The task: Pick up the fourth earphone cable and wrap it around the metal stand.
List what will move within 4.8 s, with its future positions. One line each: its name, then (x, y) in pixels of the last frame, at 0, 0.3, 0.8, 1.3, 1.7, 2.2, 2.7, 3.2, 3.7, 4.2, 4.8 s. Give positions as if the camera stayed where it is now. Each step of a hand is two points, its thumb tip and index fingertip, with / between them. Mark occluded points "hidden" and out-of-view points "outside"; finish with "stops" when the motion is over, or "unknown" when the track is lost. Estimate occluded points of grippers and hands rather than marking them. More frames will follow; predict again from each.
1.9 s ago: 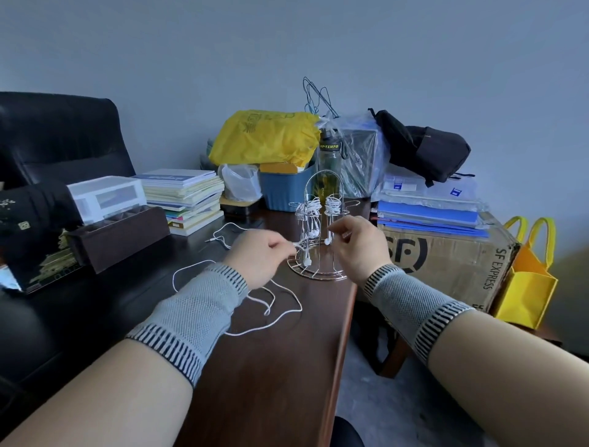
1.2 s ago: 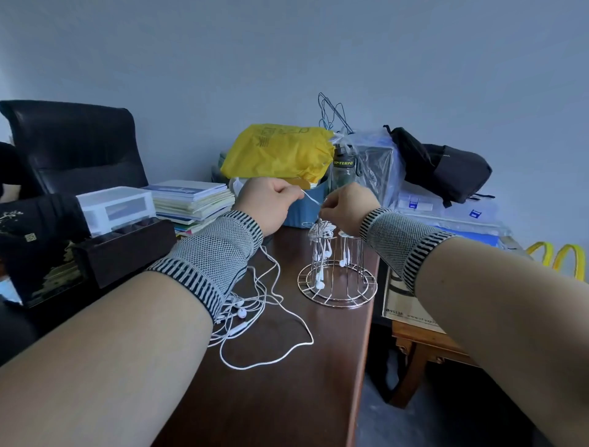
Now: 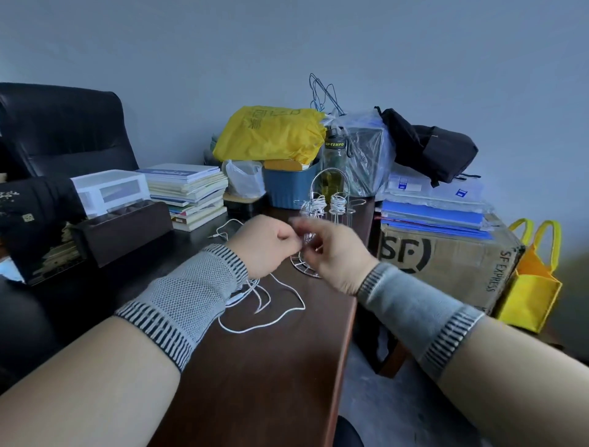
white wired earphones: (302, 243) (302, 275) (312, 312) (290, 340) (289, 322) (287, 319) (269, 310) (278, 316) (286, 320) (285, 316) (291, 290)
left hand: (303, 239)/(297, 254) (292, 282)/(286, 291) (305, 310)/(288, 324) (277, 331)/(265, 347) (286, 322)/(278, 335) (283, 326)/(275, 343) (181, 287)/(185, 307) (259, 309)/(263, 311) (250, 307)/(245, 318) (243, 290)/(243, 308) (205, 294)/(203, 311)
right hand: (306, 248)/(287, 224) (322, 277)/(313, 272) (338, 317)/(323, 296) (309, 340)/(298, 337) (290, 337)/(282, 325) (286, 338)/(285, 331) (300, 339)/(303, 354) (281, 358)/(297, 304) (320, 324)/(331, 346) (325, 301)/(339, 292) (343, 290)/(341, 317)

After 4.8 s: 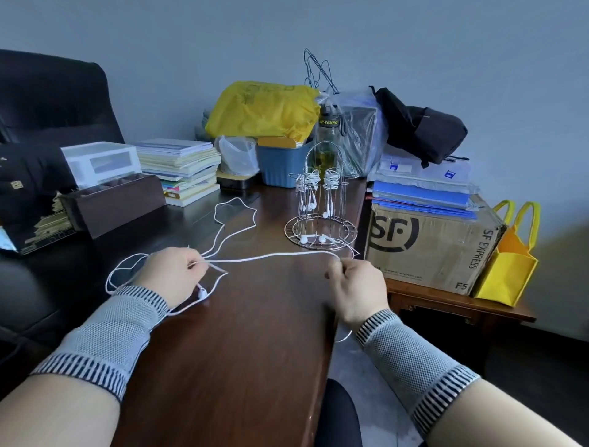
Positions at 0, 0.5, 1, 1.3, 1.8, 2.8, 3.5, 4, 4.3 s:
white wired earphones: (285, 254) (264, 266) (290, 274) (303, 262) (324, 281) (338, 221) (325, 182) (315, 189) (313, 190)
left hand: (201, 260)/(200, 276) (254, 259)/(241, 276) (230, 236)/(237, 238) (292, 266)/(301, 271) (291, 268)/(279, 279) (334, 217)/(332, 229) (304, 190)/(311, 193) (309, 185)/(313, 190) (312, 187)/(310, 187)
right hand: (335, 253)/(332, 279) (265, 270)/(266, 268) (296, 267)/(298, 278) (301, 270)/(300, 267) (344, 247)/(357, 251) (339, 222)/(339, 225) (336, 166)/(341, 172) (312, 170)/(323, 178) (313, 178)/(321, 180)

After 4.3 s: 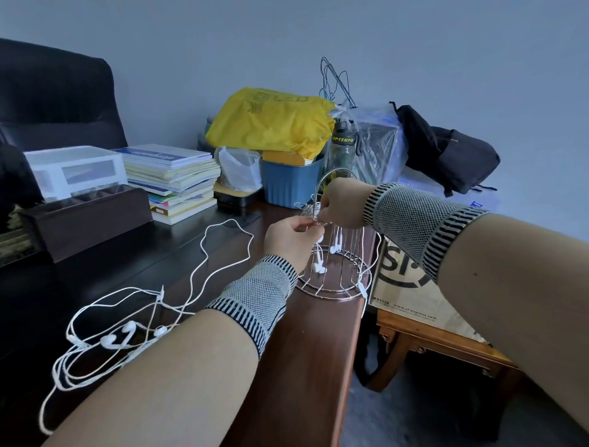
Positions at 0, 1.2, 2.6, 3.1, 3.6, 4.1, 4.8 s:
white wired earphones: (321, 226) (336, 258) (344, 284) (351, 269) (347, 256) (343, 248) (342, 240)
left hand: (320, 223)/(317, 222) (318, 286)/(323, 295) (356, 259)/(366, 264) (338, 269)/(346, 269) (335, 243)/(323, 225) (337, 237)/(337, 238) (340, 236)/(345, 235)
right hand: (322, 211)/(331, 214) (355, 261)/(353, 268) (324, 298)/(322, 307) (371, 271)/(361, 283) (359, 264)/(356, 281) (350, 246)/(345, 264) (347, 231)/(341, 216)

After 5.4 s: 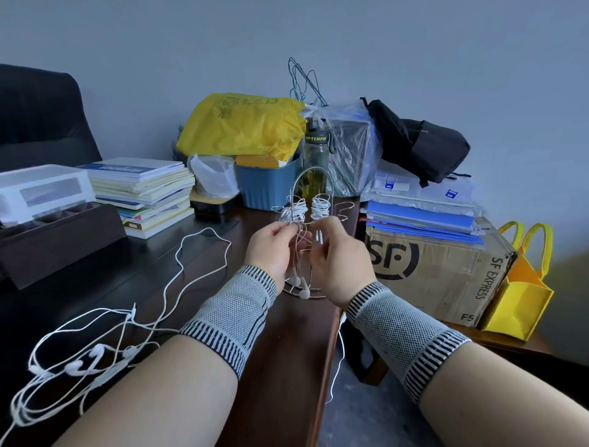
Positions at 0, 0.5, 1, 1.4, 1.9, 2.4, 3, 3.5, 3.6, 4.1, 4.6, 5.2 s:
white wired earphones: (302, 247) (301, 240) (294, 259) (296, 257) (302, 253) (294, 251) (310, 253) (291, 255) (288, 257) (280, 260) (298, 252) (303, 257)
metal wire stand: (312, 230) (312, 230) (312, 230) (312, 230) (278, 260) stops
left hand: (296, 226)/(308, 230) (294, 228)/(301, 232) (284, 251)/(291, 256) (289, 252)/(294, 253) (292, 259)/(295, 252) (294, 261)/(300, 255) (292, 258)/(294, 251) (291, 259)/(297, 255) (289, 263)/(299, 263) (281, 272)/(294, 286) (295, 265)/(306, 263) (296, 260)/(305, 259)
right hand: (317, 240)/(311, 225) (309, 231)/(307, 231) (300, 260)/(295, 262) (299, 266)/(295, 267) (314, 259)/(309, 267) (299, 256)/(293, 268) (327, 252)/(335, 273) (281, 230)/(294, 238) (276, 236)/(292, 244) (273, 255)/(282, 253) (305, 297)/(304, 283) (317, 288)/(314, 285)

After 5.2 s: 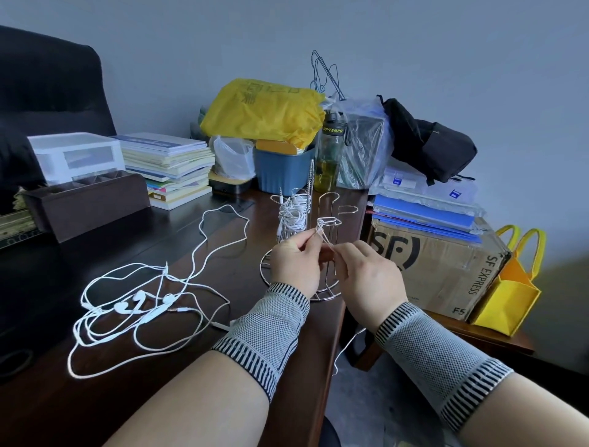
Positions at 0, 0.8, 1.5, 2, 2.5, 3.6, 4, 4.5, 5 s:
white wired earphones: (325, 230) (328, 240) (330, 235) (333, 227) (314, 236) (327, 228) (312, 230) (320, 231) (321, 232)
left hand: (318, 233)/(325, 233) (310, 229)/(324, 236) (312, 229)/(319, 232) (316, 229)/(324, 230) (311, 239)/(328, 248) (318, 231)/(325, 233) (312, 240)/(323, 249) (314, 232)/(325, 238) (308, 228)/(313, 254)
right hand: (336, 256)/(333, 255) (338, 263)/(338, 271) (358, 239)/(352, 241) (364, 207)/(374, 220) (310, 219)/(317, 221) (332, 200)/(331, 205) (309, 212)/(304, 213) (327, 247)/(326, 248) (319, 250)/(319, 257)

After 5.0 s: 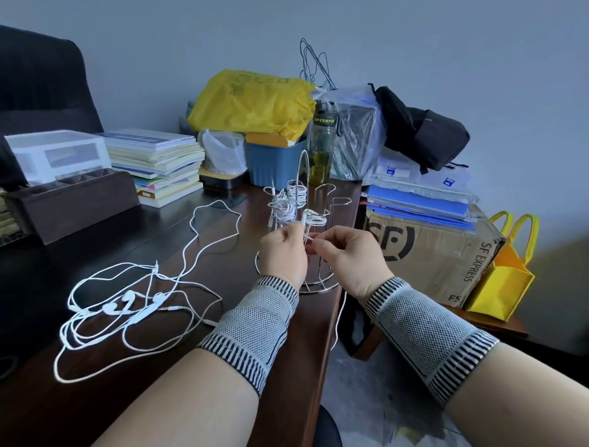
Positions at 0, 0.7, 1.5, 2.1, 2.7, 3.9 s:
left hand: (299, 220)/(305, 247) (295, 227)/(315, 245) (300, 223)/(309, 249) (300, 231)/(311, 229) (304, 232)/(310, 232) (308, 226)/(310, 221)
right hand: (311, 243)/(311, 250) (311, 260)/(304, 258) (311, 239)/(313, 248) (307, 227)/(304, 233) (306, 221)/(313, 230) (306, 197)/(313, 206)

